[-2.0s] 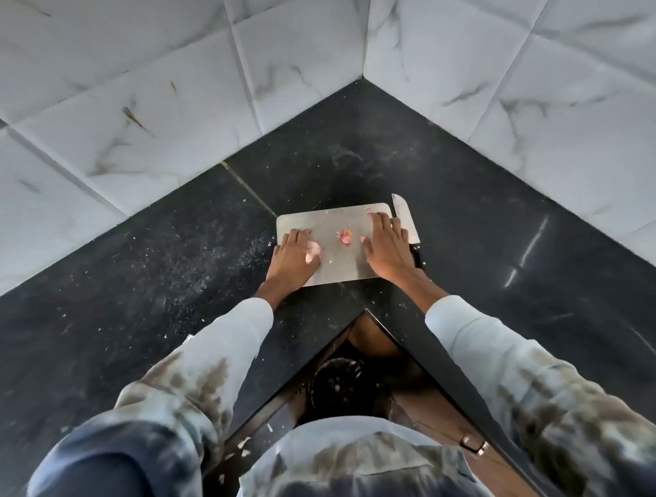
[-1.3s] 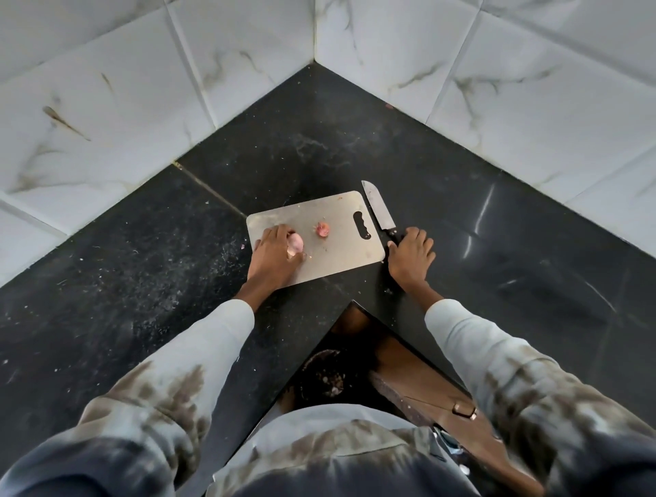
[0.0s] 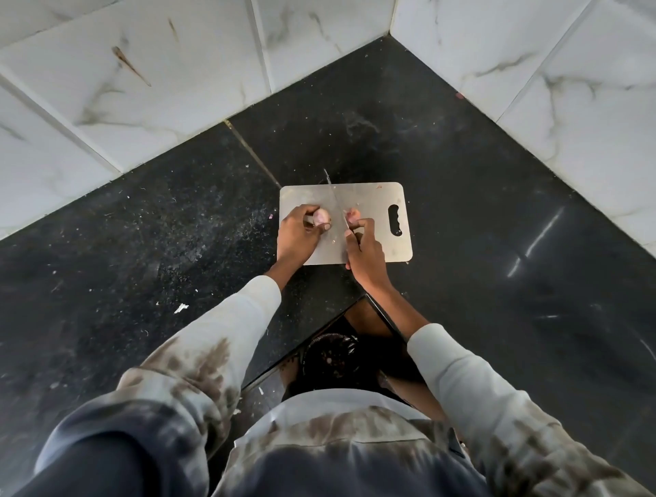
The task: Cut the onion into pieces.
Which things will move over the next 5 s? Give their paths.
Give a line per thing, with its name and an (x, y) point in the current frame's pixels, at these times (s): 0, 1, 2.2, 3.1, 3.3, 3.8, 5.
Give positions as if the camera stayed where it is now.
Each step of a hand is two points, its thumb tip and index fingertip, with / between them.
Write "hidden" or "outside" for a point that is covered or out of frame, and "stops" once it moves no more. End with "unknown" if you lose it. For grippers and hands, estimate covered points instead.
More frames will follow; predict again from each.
kitchen knife with black handle: (340, 210) (328, 211) (323, 202) (323, 201) (325, 205) (330, 221) (331, 222)
left hand: (329, 226)/(318, 209) (327, 218)/(317, 208) (322, 219)/(317, 211) (318, 225)/(317, 212) (318, 225)/(316, 212) (319, 219)/(315, 210) (319, 209)/(304, 209)
right hand: (350, 233)/(354, 225) (339, 237)/(348, 217) (333, 228)/(335, 217) (335, 224)/(334, 219) (337, 230)/(340, 216) (339, 247)/(340, 238) (342, 239)/(341, 232)

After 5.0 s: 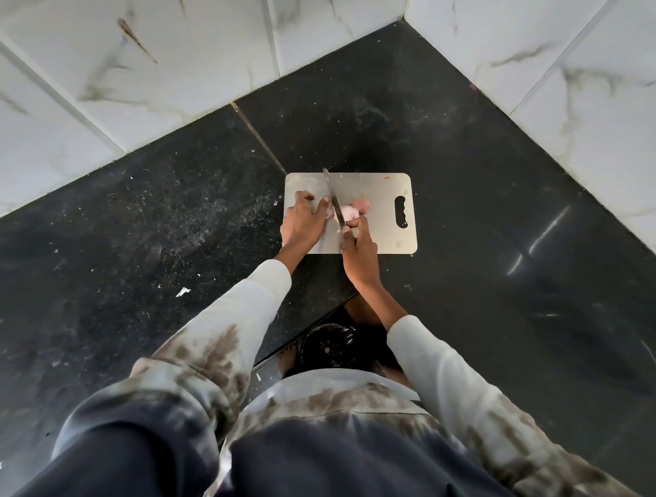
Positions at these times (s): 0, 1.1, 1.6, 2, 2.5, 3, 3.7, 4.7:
kitchen knife with black handle: (337, 210) (323, 198) (320, 195) (318, 193) (316, 190) (317, 189) (325, 216) (377, 201)
larger pale pink onion: (327, 210) (312, 201) (312, 200) (311, 199) (313, 202) (313, 200) (312, 199) hidden
left hand: (325, 197)/(310, 197) (319, 208)/(310, 191) (316, 209)/(309, 195) (316, 209)/(309, 195) (315, 209)/(311, 198) (314, 204)/(311, 196) (316, 209)/(311, 194) (327, 212)/(329, 191)
right hand: (348, 228)/(347, 221) (336, 219)/(337, 207) (333, 218)/(334, 209) (331, 219)/(332, 210) (325, 212)/(326, 208) (323, 208)/(327, 204) (333, 238)/(335, 225) (383, 219)/(383, 217)

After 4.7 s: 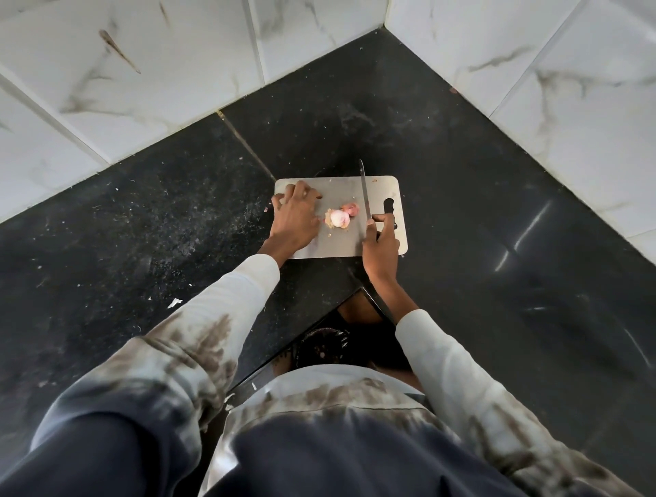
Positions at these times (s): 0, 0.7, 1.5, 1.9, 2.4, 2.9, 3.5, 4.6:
kitchen knife with black handle: (367, 204) (383, 203) (371, 206) (367, 203) (366, 207) (378, 207) (375, 206) (364, 204)
left hand: (318, 217)/(319, 195) (363, 203)/(366, 197) (350, 213)/(354, 204) (348, 213)/(352, 205) (347, 217)/(352, 210) (364, 206)/(353, 199) (355, 210)/(355, 200) (339, 213)/(348, 208)
right hand: (373, 221)/(373, 220) (387, 223)/(387, 222) (376, 231)/(375, 229) (372, 230)/(371, 230) (368, 235)/(368, 235) (382, 233)/(380, 233) (380, 229)/(377, 230) (369, 229)/(368, 227)

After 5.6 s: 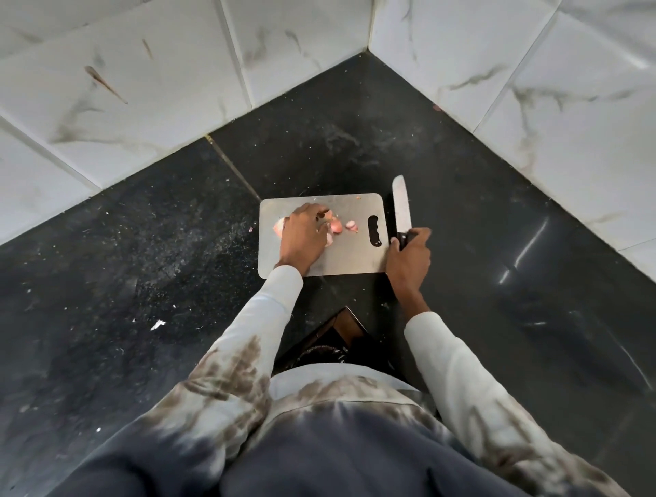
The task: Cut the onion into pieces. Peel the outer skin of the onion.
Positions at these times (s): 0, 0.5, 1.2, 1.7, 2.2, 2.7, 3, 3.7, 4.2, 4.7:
kitchen knife with black handle: (403, 219) (395, 224) (394, 231) stops
larger pale pink onion: (280, 227) (286, 226) (281, 221) (288, 215) (302, 210) (288, 214) (290, 212) (288, 216) (289, 209) (288, 209)
left hand: (325, 222)/(325, 210) (289, 231)/(286, 211) (290, 226)/(281, 211) (300, 218)/(286, 205) (305, 201)/(305, 204) (282, 210)/(295, 212) (283, 208)/(294, 210) (280, 211)/(292, 211) (283, 205)/(289, 207) (278, 205)/(287, 206)
right hand: (399, 239)/(411, 234) (394, 245)/(404, 235) (304, 220)/(302, 214) (307, 217)/(305, 212) (304, 219)/(314, 202) (284, 219)/(296, 204) (288, 219)/(299, 206) (292, 211)/(300, 201) (296, 205)/(301, 203) (303, 208)/(305, 204)

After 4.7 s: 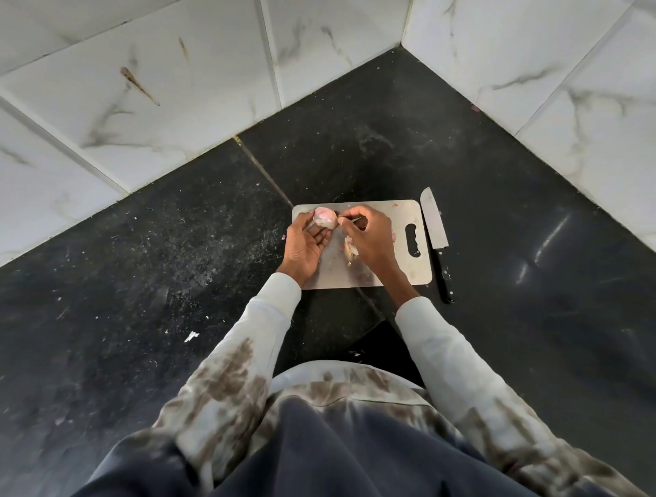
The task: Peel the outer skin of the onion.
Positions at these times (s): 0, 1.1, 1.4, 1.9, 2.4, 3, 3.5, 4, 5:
left hand: (316, 214)/(323, 214) (331, 213)/(335, 219) (330, 218)/(334, 223) (319, 217)/(325, 220) (321, 217)/(324, 221) (320, 218)/(331, 219) (322, 205)/(336, 213) stops
right hand: (343, 218)/(345, 214) (338, 216)/(345, 216) (341, 220)/(349, 219) (353, 233)/(359, 230) (356, 234)/(362, 230) (339, 222)/(349, 210) (335, 218)/(342, 209) stops

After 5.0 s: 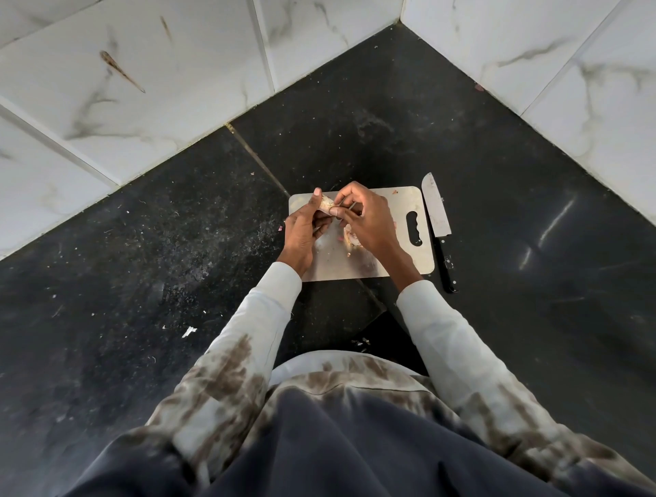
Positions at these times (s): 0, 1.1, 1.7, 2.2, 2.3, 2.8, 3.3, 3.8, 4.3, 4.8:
larger pale pink onion: (327, 205) (326, 208) (325, 199) (332, 194) (335, 194) (337, 201) (337, 197) (335, 204) stops
left hand: (321, 194)/(333, 207) (323, 198)/(334, 212) (317, 191)/(332, 204) (321, 192)/(331, 196) (323, 194)/(333, 196) (327, 198)/(335, 202) (344, 203)/(333, 194) (336, 206)/(337, 199) (333, 210)/(340, 206) (348, 207)/(335, 199)
right hand: (333, 208)/(338, 201) (337, 208)/(335, 204) (339, 199)/(338, 195) (343, 192)/(353, 193) (339, 193)/(351, 192) (341, 200)/(355, 190) (344, 198)/(354, 194) stops

